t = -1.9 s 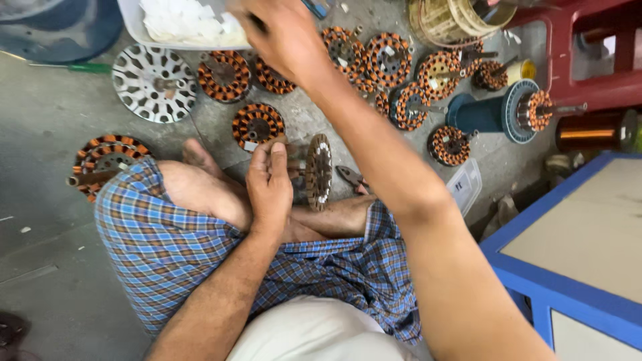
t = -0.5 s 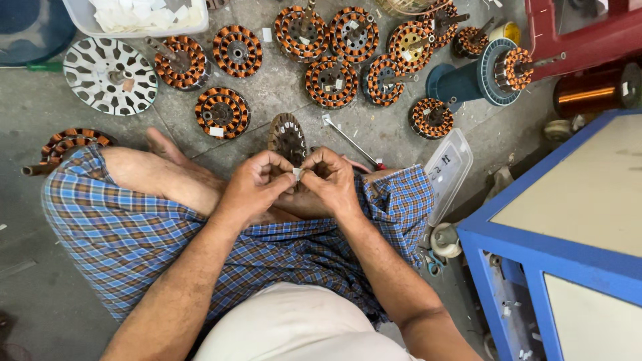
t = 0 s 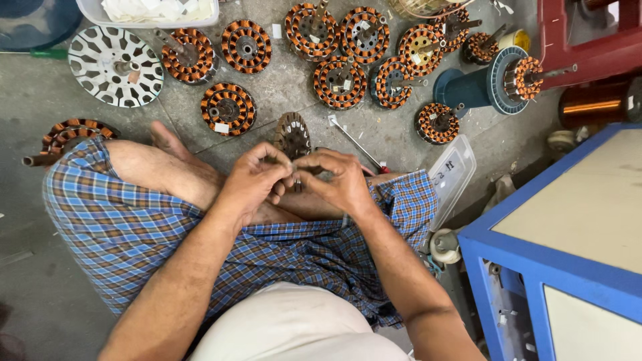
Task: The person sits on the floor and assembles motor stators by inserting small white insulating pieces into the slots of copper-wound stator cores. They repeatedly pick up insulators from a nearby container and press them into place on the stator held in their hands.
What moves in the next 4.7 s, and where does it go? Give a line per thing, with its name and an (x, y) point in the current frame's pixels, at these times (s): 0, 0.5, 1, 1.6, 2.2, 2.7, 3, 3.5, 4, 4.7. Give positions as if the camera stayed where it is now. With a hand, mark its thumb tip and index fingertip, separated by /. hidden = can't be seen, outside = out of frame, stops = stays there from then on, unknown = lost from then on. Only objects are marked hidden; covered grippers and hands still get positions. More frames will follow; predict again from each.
slotted stator core with white insulators: (292, 137) (290, 155) (289, 155) (288, 156) (289, 155) (286, 151) (289, 155) (280, 137) (259, 121) (253, 146)
left hand: (289, 168)/(285, 164) (286, 157)/(276, 137) (283, 157)/(275, 137) (285, 155)/(276, 137) (287, 155)/(281, 139) (285, 151)/(274, 136) (288, 151)/(276, 137) (281, 157)/(267, 135) (281, 135)/(272, 136) (247, 120)/(259, 120)
right hand: (298, 173)/(297, 161) (295, 143)/(296, 136) (295, 144)/(294, 138) (293, 139)/(295, 135) (294, 144)/(296, 141) (292, 144)/(291, 135) (296, 148)/(292, 133) (245, 50)/(236, 32) (151, 13)/outside (259, 84)/(239, 74)

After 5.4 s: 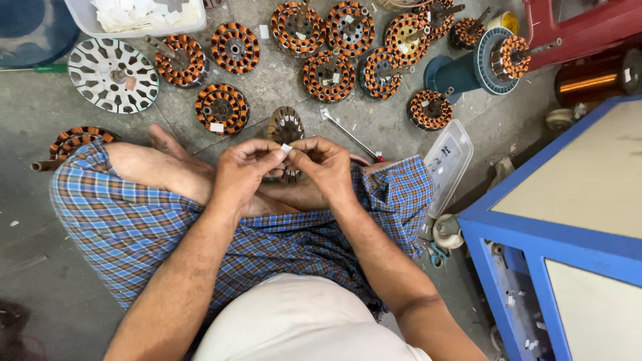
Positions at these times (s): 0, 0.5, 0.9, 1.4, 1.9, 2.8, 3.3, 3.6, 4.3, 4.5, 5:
slotted stator core with white insulators: (286, 132) (286, 132) (286, 132) (261, 148) (260, 152) (266, 149) (270, 151) (269, 149) (254, 142) (254, 135) (251, 120)
left hand: (280, 152)/(280, 148) (281, 161)/(278, 160) (271, 152)/(266, 144) (269, 152)/(262, 139) (268, 151)/(263, 139) (269, 149)/(268, 136) (270, 151)/(264, 138) (267, 146)/(262, 129) (270, 148)/(260, 135) (266, 154)/(254, 129) (263, 141)/(251, 118)
right hand: (293, 153)/(292, 148) (288, 167)/(288, 155) (288, 147)/(287, 138) (279, 139)/(279, 131) (278, 134)/(280, 127) (276, 137)/(276, 132) (278, 145)/(276, 134) (281, 141)/(277, 131) (254, 95)/(250, 83) (179, 24)/(167, 11) (124, 13)/outside

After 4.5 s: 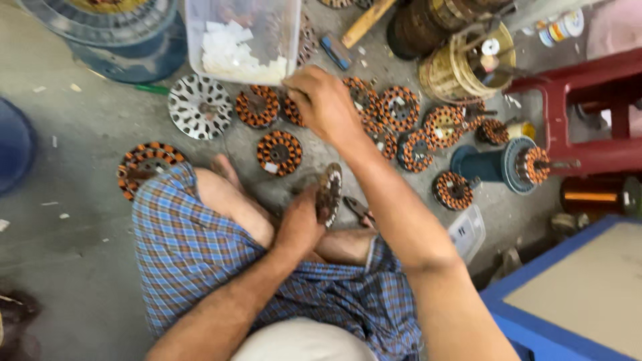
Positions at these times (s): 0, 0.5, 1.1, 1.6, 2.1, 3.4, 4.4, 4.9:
slotted stator core with white insulators: (328, 195) (324, 179) (328, 190) (348, 220) (348, 220) (348, 220) (334, 219) (334, 220)
small white insulating piece: hidden hidden hidden (331, 190) (346, 222) (338, 224) hidden hidden
left hand: (325, 210)/(319, 185) (325, 198)/(317, 174) (330, 193)/(317, 171) (317, 191)/(325, 194) (342, 221)/(341, 218) (328, 224)/(322, 216) (326, 222)/(322, 206) (325, 223)/(323, 207)
right hand: (295, 96)/(290, 86) (237, 71)/(237, 61) (260, 57)/(259, 51) (339, 196)/(339, 189) (355, 226)/(354, 217) (341, 230)/(343, 221) (332, 206)/(333, 202) (333, 209)/(332, 204)

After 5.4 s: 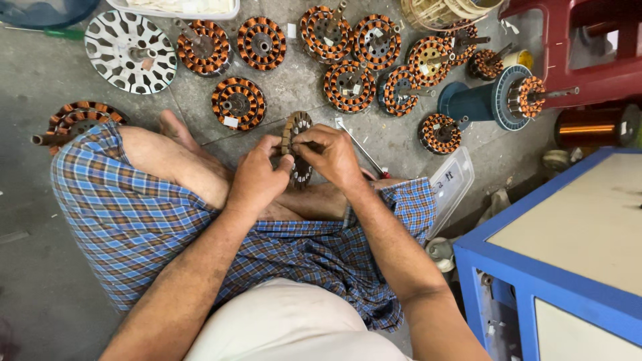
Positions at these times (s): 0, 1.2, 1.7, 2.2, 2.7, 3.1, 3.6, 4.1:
small white insulating piece: hidden (283, 173) (304, 159) (297, 181) (291, 154) hidden hidden hidden
left hand: (290, 157)/(282, 142) (279, 139)/(289, 119) (297, 165)/(299, 158) (296, 178)/(290, 178) (291, 174)/(275, 150) (284, 169)/(275, 144) (286, 163)/(283, 147) (287, 165)/(281, 148)
right hand: (299, 147)/(297, 140) (285, 188)/(285, 167) (307, 169)/(309, 155) (301, 190)/(300, 180) (296, 158)/(297, 150) (294, 153)/(293, 145) stops

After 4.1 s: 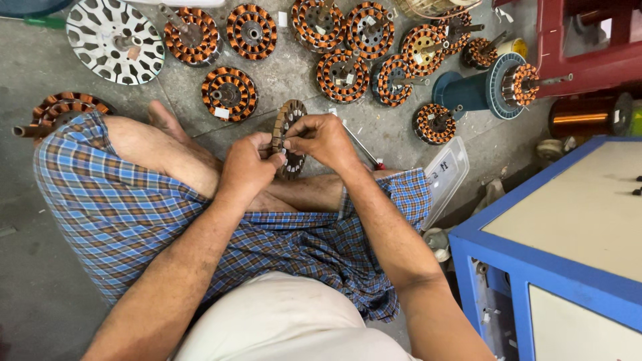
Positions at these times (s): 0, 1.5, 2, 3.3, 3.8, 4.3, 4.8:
slotted stator core with white insulators: (290, 139) (336, 166) (518, 195) hidden hidden hidden hidden
bare dark stator core: hidden hidden hidden hidden outside outside (312, 98)
left hand: (282, 156)/(276, 139) (307, 169)/(319, 159) (340, 198)/(346, 197) (335, 179)/(328, 170) (281, 108)/(273, 99) (277, 70)/(275, 64) (298, 107)/(280, 104)
right hand: (288, 142)/(289, 138) (305, 121)/(304, 114) (449, 191)/(457, 178) (453, 249)/(457, 246) outside outside (284, 57)/(274, 62)

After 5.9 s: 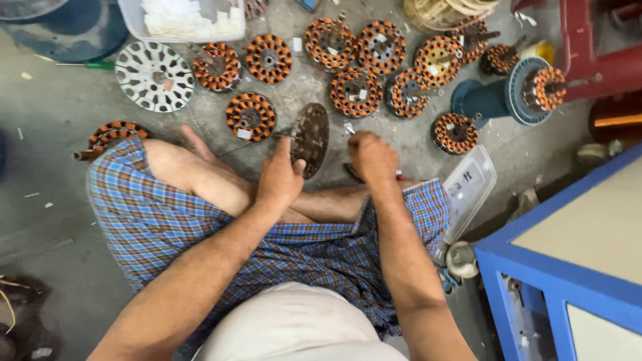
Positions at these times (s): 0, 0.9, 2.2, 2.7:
bare dark stator core: (310, 140) (293, 137) (315, 139) (315, 139)
small white insulating piece: hidden hidden (313, 160) (311, 183)
left hand: (302, 162)/(288, 136) (298, 137)/(288, 138) (306, 166)/(307, 161) (310, 179)/(305, 179)
right hand: (354, 145)/(354, 141) (188, 16)/(174, 2) (319, 165)/(320, 158) (315, 192)/(315, 177)

